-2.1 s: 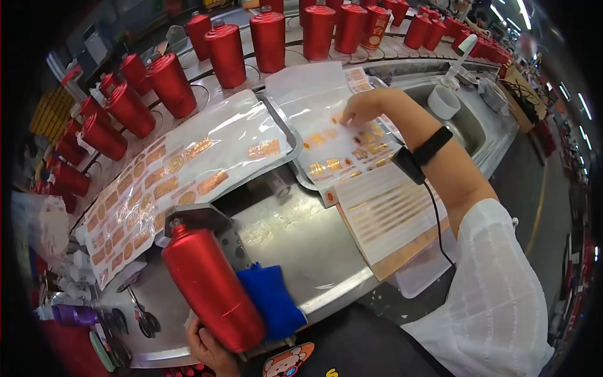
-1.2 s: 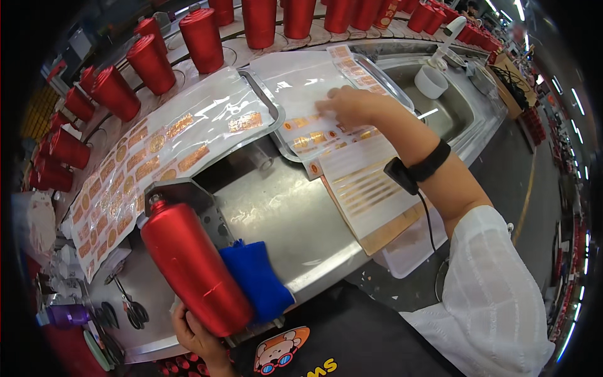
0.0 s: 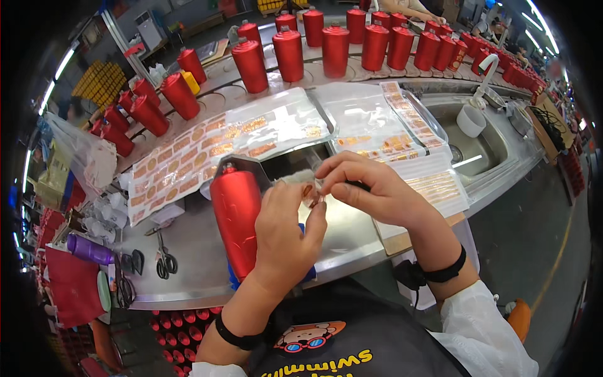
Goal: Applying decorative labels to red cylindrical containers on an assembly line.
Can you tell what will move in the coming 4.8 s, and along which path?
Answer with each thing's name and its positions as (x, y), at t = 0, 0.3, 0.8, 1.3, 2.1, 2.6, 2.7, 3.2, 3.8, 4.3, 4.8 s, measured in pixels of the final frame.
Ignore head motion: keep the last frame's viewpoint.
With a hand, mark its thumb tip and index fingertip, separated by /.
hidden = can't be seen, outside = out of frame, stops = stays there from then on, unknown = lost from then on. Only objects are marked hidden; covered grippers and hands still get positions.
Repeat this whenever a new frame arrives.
green plastic scraper: (356, 187) (337, 164) hidden hidden (259, 175) (257, 173) (257, 173) (253, 174) (254, 175) (275, 200) (276, 201)
gold Chinese-character decal: hidden hidden hidden (339, 116) (242, 208) stops
left hand: (320, 207)/(312, 192) (316, 217)/(317, 205) (236, 256)/(231, 243) (277, 286)/(225, 236) (243, 221)/(223, 196) (242, 221)/(221, 195) (240, 222)/(221, 195) stops
right hand: (331, 196)/(328, 194) (326, 207)/(328, 191) (358, 120)/(363, 115) (343, 116)/(351, 113) (243, 184)/(248, 178) (241, 183)/(247, 176) (240, 183)/(246, 176) (236, 182)/(244, 176) (237, 183)/(245, 176) (257, 207)/(268, 178) (255, 208)/(267, 179)

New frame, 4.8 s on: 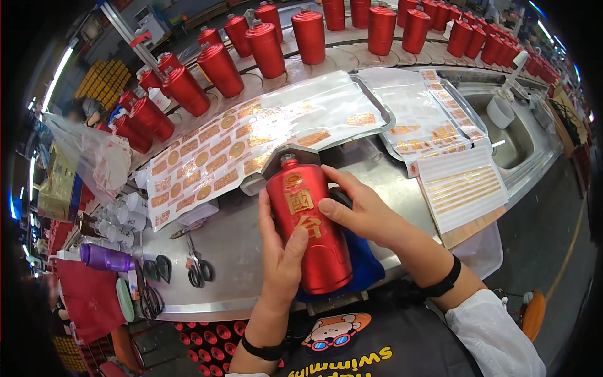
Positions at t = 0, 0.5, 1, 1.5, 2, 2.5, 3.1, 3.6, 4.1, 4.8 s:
left hand: (303, 228)/(268, 191) (289, 224)/(271, 191) (298, 225)/(269, 191) (292, 210)/(266, 183) (288, 190)/(271, 172) (283, 180)/(280, 172) (286, 177)/(282, 169) (292, 182)/(280, 166) (277, 182)/(278, 166) (293, 174)/(284, 166)

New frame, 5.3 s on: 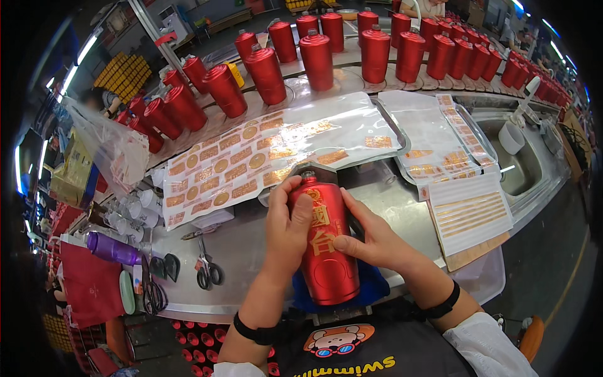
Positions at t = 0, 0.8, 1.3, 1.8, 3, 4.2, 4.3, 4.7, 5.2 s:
green plastic scraper: hidden (355, 225) (350, 217) (350, 214) (332, 239) (336, 192) (322, 162) (317, 287) (341, 210)
left hand: (303, 194)/(300, 183) (316, 205)/(296, 178) (316, 234)/(284, 195) (301, 229)/(282, 195) (338, 292)/(301, 252) (320, 256)/(309, 214) (322, 269)/(303, 226) (312, 289)/(287, 247) (318, 294)/(290, 250)

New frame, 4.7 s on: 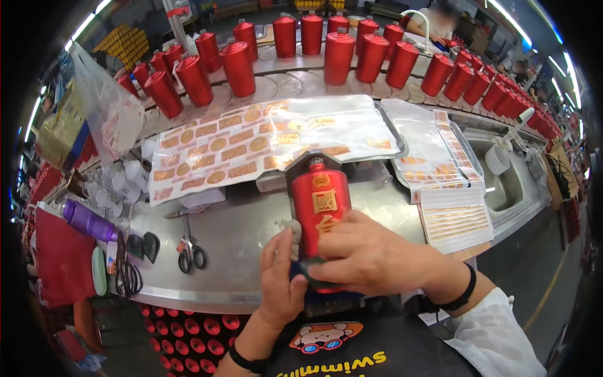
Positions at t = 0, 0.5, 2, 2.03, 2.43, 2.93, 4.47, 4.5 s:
green plastic scraper: (318, 273) (347, 199) hidden hidden hidden hidden (405, 190) (395, 202)
band decal with gold medallion: hidden hidden hidden hidden (326, 121) (344, 118) (348, 196) (354, 207)
left hand: (311, 276)/(285, 231) (316, 282)/(288, 236) (302, 246)/(285, 208) (303, 252)/(287, 214) (299, 278)/(284, 242) (301, 276)/(290, 244) (371, 172)/(373, 166) (372, 176)/(378, 169)
right hand: (335, 281)/(329, 276) (355, 212)/(348, 198) (403, 147)/(383, 138) (396, 140)/(373, 130) (346, 123)/(349, 115) (365, 111)/(383, 108) (376, 209)/(372, 171) (367, 225)/(362, 183)

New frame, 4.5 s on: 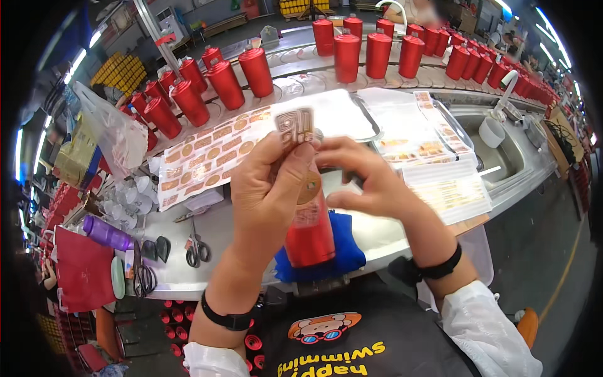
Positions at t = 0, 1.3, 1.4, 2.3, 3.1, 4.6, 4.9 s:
red cylindrical bottle: (307, 221) (307, 221) (307, 221) (307, 221) (307, 221) (302, 209) (301, 209)
green plastic scraper: (351, 176) (360, 216) (359, 216) (356, 216) hidden (352, 219) (351, 220)
band decal with gold medallion: (306, 184) (308, 234) stops
left hand: (310, 153)/(317, 147) (266, 245)/(269, 242) (266, 245)/(270, 242) (269, 246)/(272, 243) (273, 244)/(275, 246) (293, 240)/(277, 214) (302, 242)/(276, 214)
right hand: (326, 200)/(317, 164) (338, 218)/(346, 220) (338, 218)/(346, 220) (336, 218)/(343, 222) (337, 217)/(344, 222) (330, 227)/(339, 222) (330, 227)/(340, 223)

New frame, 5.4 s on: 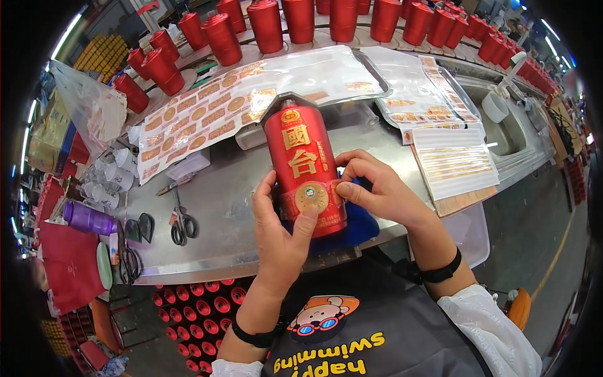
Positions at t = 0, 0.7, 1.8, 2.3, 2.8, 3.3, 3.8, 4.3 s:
green plastic scraper: (363, 183) (363, 184) (312, 216) (342, 230) (367, 226) (364, 210) (376, 207) (333, 221)
left hand: (315, 207)/(270, 173) (311, 204)/(274, 173) (317, 229)/(274, 179) (323, 231)/(272, 178) (313, 232)/(269, 190) (302, 251)/(304, 230) (305, 241)/(322, 226) (294, 252)/(280, 228)
right hand: (338, 190)/(348, 187) (337, 191)/(347, 187) (337, 236)/(323, 225) (360, 244)/(345, 231) (355, 244)/(353, 228) (363, 200)/(361, 197) (376, 192)/(373, 190) (353, 220)/(349, 206)

